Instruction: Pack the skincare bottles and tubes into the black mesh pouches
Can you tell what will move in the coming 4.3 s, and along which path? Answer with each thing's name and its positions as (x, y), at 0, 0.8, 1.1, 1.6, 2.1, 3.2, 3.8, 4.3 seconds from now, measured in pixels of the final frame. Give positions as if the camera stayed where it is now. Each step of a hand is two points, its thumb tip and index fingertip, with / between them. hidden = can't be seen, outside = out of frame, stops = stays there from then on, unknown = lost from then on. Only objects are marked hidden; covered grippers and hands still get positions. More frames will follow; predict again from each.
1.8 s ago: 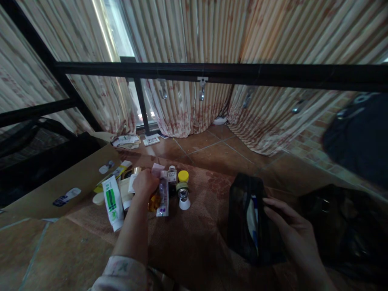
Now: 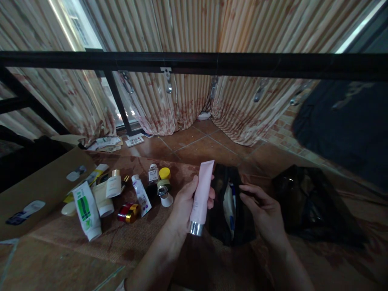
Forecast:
pink tube with silver cap: (202, 197) (199, 199) (198, 199) (195, 189) (203, 180) (195, 176) (197, 183) (182, 182)
left hand: (198, 176)/(213, 179) (193, 172)/(209, 184) (191, 171)/(207, 183) (187, 174)/(199, 171) (206, 187)/(206, 168) (194, 176)/(201, 173) (200, 193)/(196, 179) (190, 195)/(195, 187)

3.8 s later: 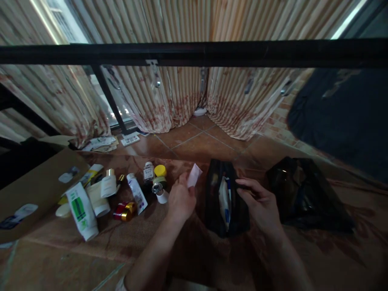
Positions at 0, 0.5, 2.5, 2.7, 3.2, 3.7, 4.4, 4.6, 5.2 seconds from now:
pink tube with silver cap: (192, 179) (176, 178) (176, 189) stops
small jar with green lid: (160, 181) (160, 181) (160, 181) (160, 181) (160, 181) (157, 179) (172, 166) (196, 177) (232, 198)
left hand: (196, 188)/(191, 175) (185, 191)/(190, 182) unknown

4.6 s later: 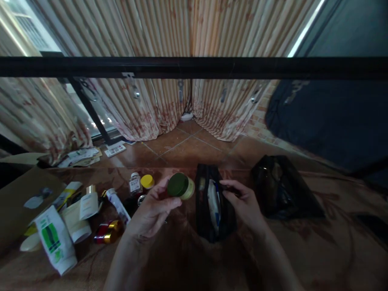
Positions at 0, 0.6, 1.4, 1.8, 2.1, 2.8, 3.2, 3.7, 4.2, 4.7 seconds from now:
small jar with green lid: (181, 187) (213, 202) (197, 195) (195, 196) (194, 195) (206, 195) (209, 198) stops
black mesh pouch: (214, 202) (214, 204) (207, 204) (207, 204) (205, 203) (209, 203) (210, 201) (213, 201) (208, 199) (210, 198)
left hand: (183, 200)/(182, 179) (223, 211)/(218, 195) (199, 202)/(197, 189) (193, 204)/(194, 188) (192, 202)/(193, 187) (206, 199)/(205, 184) (190, 180)/(182, 171) (207, 197)/(207, 197) (205, 192)/(205, 196) (198, 189)/(200, 192)
right hand: (223, 191)/(220, 184) (227, 193)/(220, 183) (206, 209)/(217, 205) (218, 204)/(218, 193) (220, 205)/(217, 194) (220, 201)/(216, 190) (228, 189)/(225, 176) (222, 190)/(226, 201) (220, 190)/(219, 194) (225, 189)/(225, 191)

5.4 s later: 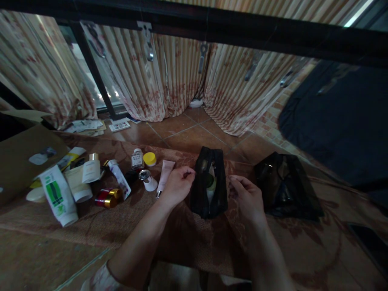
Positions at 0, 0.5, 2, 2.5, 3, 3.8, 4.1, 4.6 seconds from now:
left hand: (193, 175)/(197, 177) (186, 219)/(184, 216) (195, 211)/(193, 219) (193, 208)/(191, 206) (195, 210)/(194, 212) (184, 204)/(187, 206) (191, 187)/(194, 183) (194, 173)/(200, 176)
right hand: (231, 177)/(230, 180) (215, 220)/(214, 229) (206, 220)/(205, 230) (209, 220)/(208, 233) (221, 211)/(217, 222) (261, 191)/(249, 197) (245, 185)/(242, 185) (224, 182)/(218, 179)

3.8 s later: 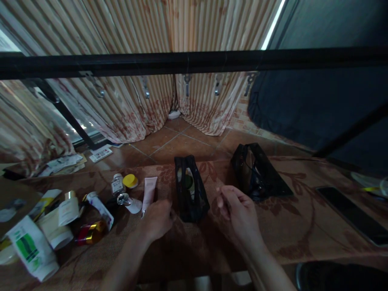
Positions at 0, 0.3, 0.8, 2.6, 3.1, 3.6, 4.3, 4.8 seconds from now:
left hand: (170, 217)/(174, 218) (174, 197)/(177, 193) (174, 184)/(181, 185) (181, 181)/(187, 180) (180, 180)/(186, 180) (182, 180)/(185, 180) (189, 182)/(186, 180) (188, 183)/(186, 180)
right hand: (222, 185)/(217, 193) (218, 182)/(217, 182) (202, 185)/(198, 182) (203, 182)/(201, 179) stops

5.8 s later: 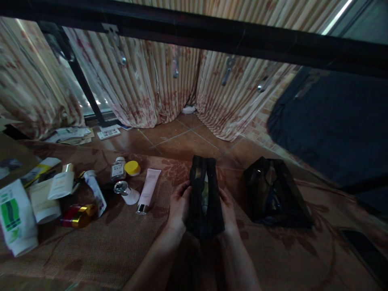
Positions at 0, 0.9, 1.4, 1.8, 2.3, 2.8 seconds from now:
left hand: (194, 188)/(193, 183) (194, 187)/(193, 182) (194, 186)/(193, 182) (193, 188)/(193, 184) (188, 187)/(189, 184) (180, 187)/(177, 183)
right hand: (210, 190)/(210, 185) (211, 191)/(211, 186) (210, 191)/(210, 186) (210, 191)/(210, 188) (213, 190)/(214, 185) (233, 191)/(228, 184)

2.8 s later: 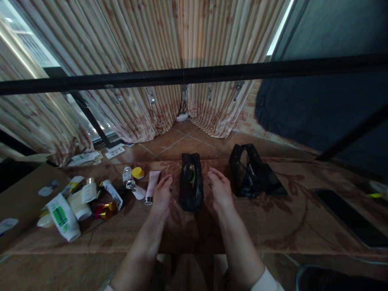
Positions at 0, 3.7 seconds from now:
left hand: (172, 178)/(172, 176) (177, 174)/(181, 175)
right hand: (209, 172)/(208, 169) (201, 172)/(198, 173)

